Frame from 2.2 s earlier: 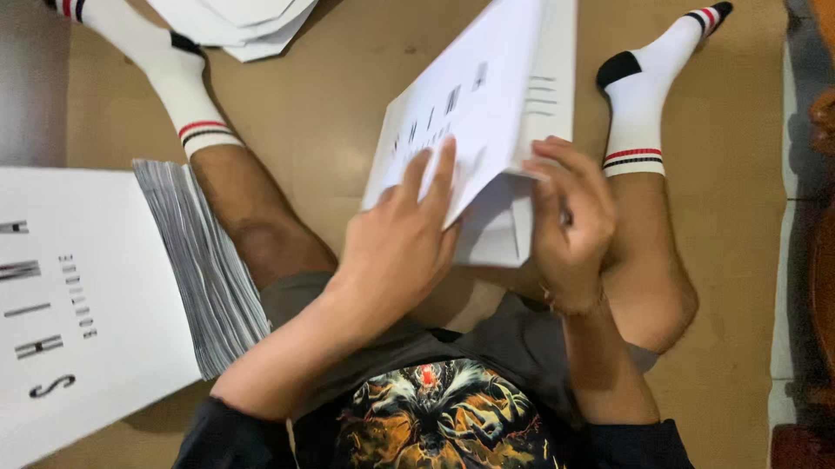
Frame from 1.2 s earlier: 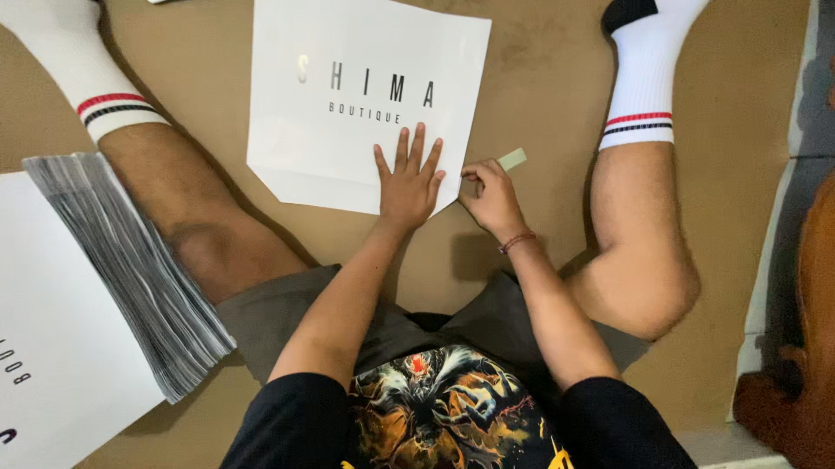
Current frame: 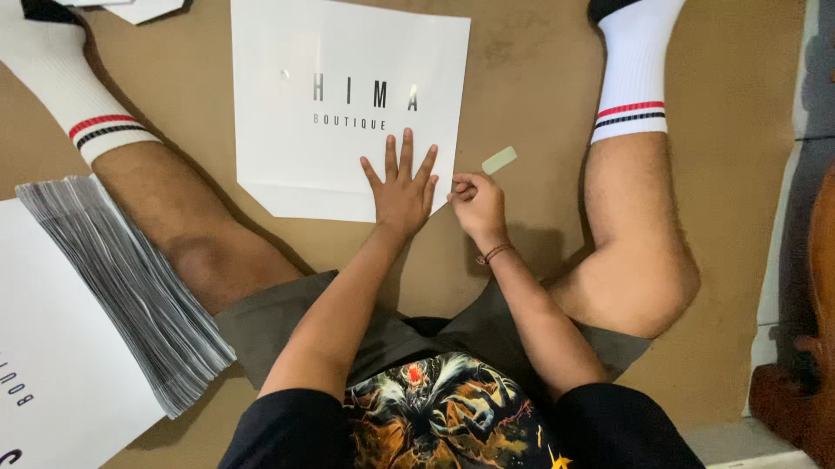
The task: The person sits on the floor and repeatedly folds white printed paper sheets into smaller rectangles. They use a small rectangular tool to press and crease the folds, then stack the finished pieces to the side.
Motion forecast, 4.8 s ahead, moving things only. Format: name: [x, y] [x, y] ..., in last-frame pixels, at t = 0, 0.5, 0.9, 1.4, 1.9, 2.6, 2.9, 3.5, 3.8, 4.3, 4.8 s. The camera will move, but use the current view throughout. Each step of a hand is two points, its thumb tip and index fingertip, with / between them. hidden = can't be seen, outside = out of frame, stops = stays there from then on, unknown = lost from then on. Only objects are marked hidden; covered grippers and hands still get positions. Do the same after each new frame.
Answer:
white SHIMA paper bag: [350, 111] [348, 106] [348, 103] [342, 114] [376, 84] [384, 107] [387, 102] [368, 106] [363, 109] [372, 117] [363, 116]
small pale green creasing tool: [498, 160] [486, 164] [451, 151] [419, 243] [481, 234] [481, 234] [481, 234] [481, 234] [469, 228] [474, 171] [463, 51]
left hand: [435, 175]/[436, 146] [448, 183]/[434, 141] [447, 182]/[434, 138] [362, 162]/[352, 138] [318, 206]/[300, 159] [308, 148]/[267, 127] [352, 140]/[311, 107] [349, 150]/[325, 128] [358, 147]/[329, 123] [361, 147]/[336, 138] [349, 155]/[332, 168]
right hand: [450, 196]/[456, 180] [486, 167]/[483, 159] [466, 160]/[452, 158] [433, 237]/[417, 238] [479, 172]/[462, 136] [487, 124]/[497, 122] [444, 131]/[477, 103] [461, 126]/[467, 98] [473, 237]/[474, 218] [480, 170]/[478, 161] [474, 67]/[469, 58]

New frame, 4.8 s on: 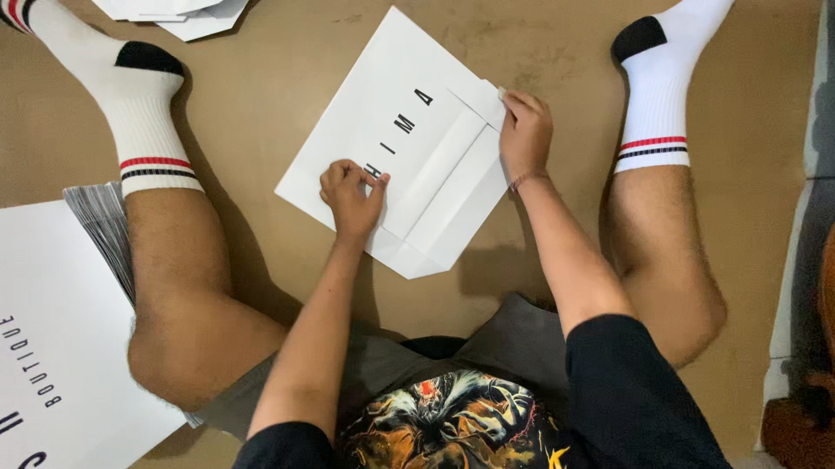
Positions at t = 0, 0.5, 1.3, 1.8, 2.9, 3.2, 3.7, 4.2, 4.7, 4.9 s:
white SHIMA paper bag: [402, 143] [408, 146] [415, 165] [410, 151] [413, 137] [414, 138] [408, 135] [409, 153] [308, 85] outside
small pale green creasing tool: [502, 94] [420, 216] hidden hidden [547, 183] stops
left hand: [387, 178]/[371, 189] [386, 176]/[373, 188] [363, 213]/[336, 169] [324, 197]/[331, 194] [362, 216]/[346, 190] [384, 208]/[362, 177] [393, 206]/[330, 176] [340, 172]/[292, 171] [255, 138]/[204, 108] [105, 52]/[66, 61]
right hand: [507, 104]/[503, 97] [430, 226]/[420, 214] [537, 166]/[535, 153] [494, 201]/[494, 174] [481, 190]/[494, 184] [393, 209]/[384, 181] [455, 202]/[482, 164] [486, 221]/[493, 152] [490, 200]/[489, 172] [482, 206]/[476, 181]

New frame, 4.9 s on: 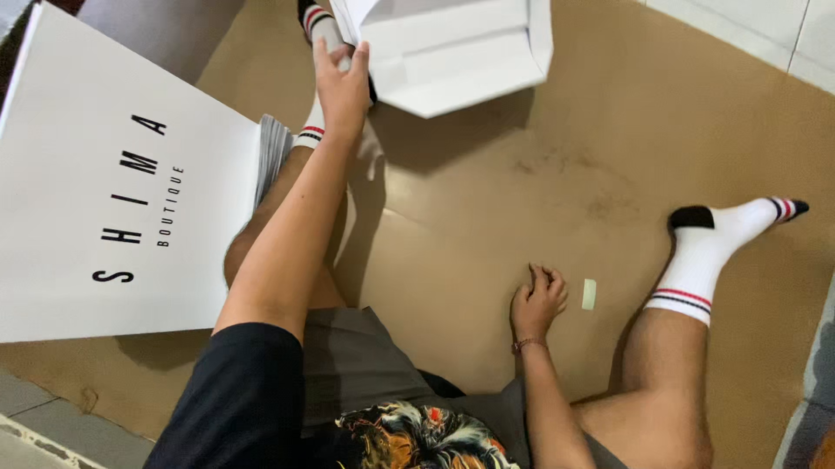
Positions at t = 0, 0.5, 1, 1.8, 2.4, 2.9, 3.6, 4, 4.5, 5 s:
white SHIMA paper bag: [450, 20] outside outside outside hidden hidden hidden hidden hidden hidden
white SHIMA paper bag: [128, 198] [128, 198] [186, 177] [505, 201] [407, 266] [413, 277] [410, 271] [409, 243] [411, 231] [407, 240]
small pale green creasing tool: [588, 294] [588, 294] [588, 294] [588, 294] [588, 294] [588, 294] [588, 294] [562, 274] [535, 253] [547, 265]
left hand: [361, 45]/[320, 37] [66, 162]/outside [85, 166]/[78, 177] [446, 174]/[465, 146] [503, 248]/[515, 229] [501, 246]/[518, 232] [513, 249]/[523, 232] [514, 253]/[532, 238] [519, 248]/[532, 204] [516, 253]/[509, 248]
right hand: [529, 289]/[532, 267] [531, 292]/[530, 273] [503, 286]/[501, 273] [575, 233]/[590, 228] [515, 250]/[512, 258] [531, 260]/[523, 245] [535, 264]/[523, 246] [567, 276]/[558, 270] [548, 255]/[533, 254] [515, 275]/[529, 260]

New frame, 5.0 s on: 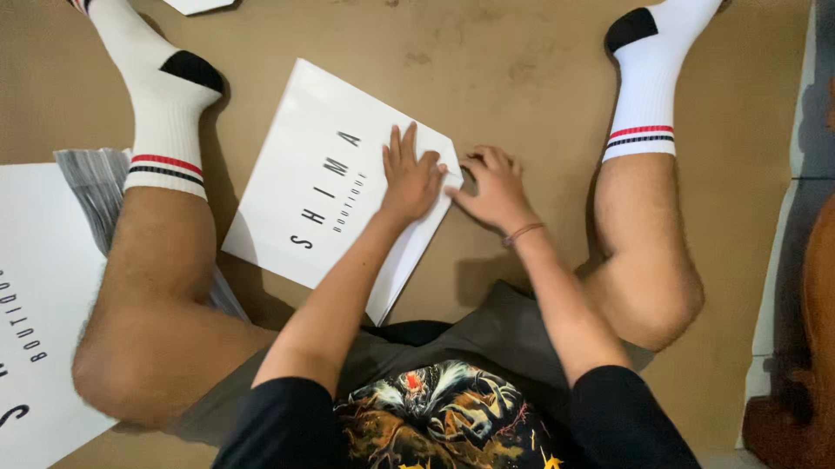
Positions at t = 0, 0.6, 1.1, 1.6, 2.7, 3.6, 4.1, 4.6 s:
white SHIMA paper bag: [342, 193] [385, 128] [408, 139] [402, 156] [411, 165] [338, 137] stops
small pale green creasing tool: [477, 168] [494, 182] stops
left hand: [443, 166]/[436, 162] [491, 252]/[478, 138] [409, 232]/[449, 180] [368, 254]/[355, 233] [435, 245]/[432, 185] [425, 187]/[417, 159] stops
right hand: [450, 191]/[461, 166] [475, 217]/[496, 156] [508, 207]/[510, 175] [475, 246]/[480, 227] [477, 224]/[460, 214] [446, 209]/[440, 189] [446, 186]/[445, 190] [440, 209]/[447, 194]

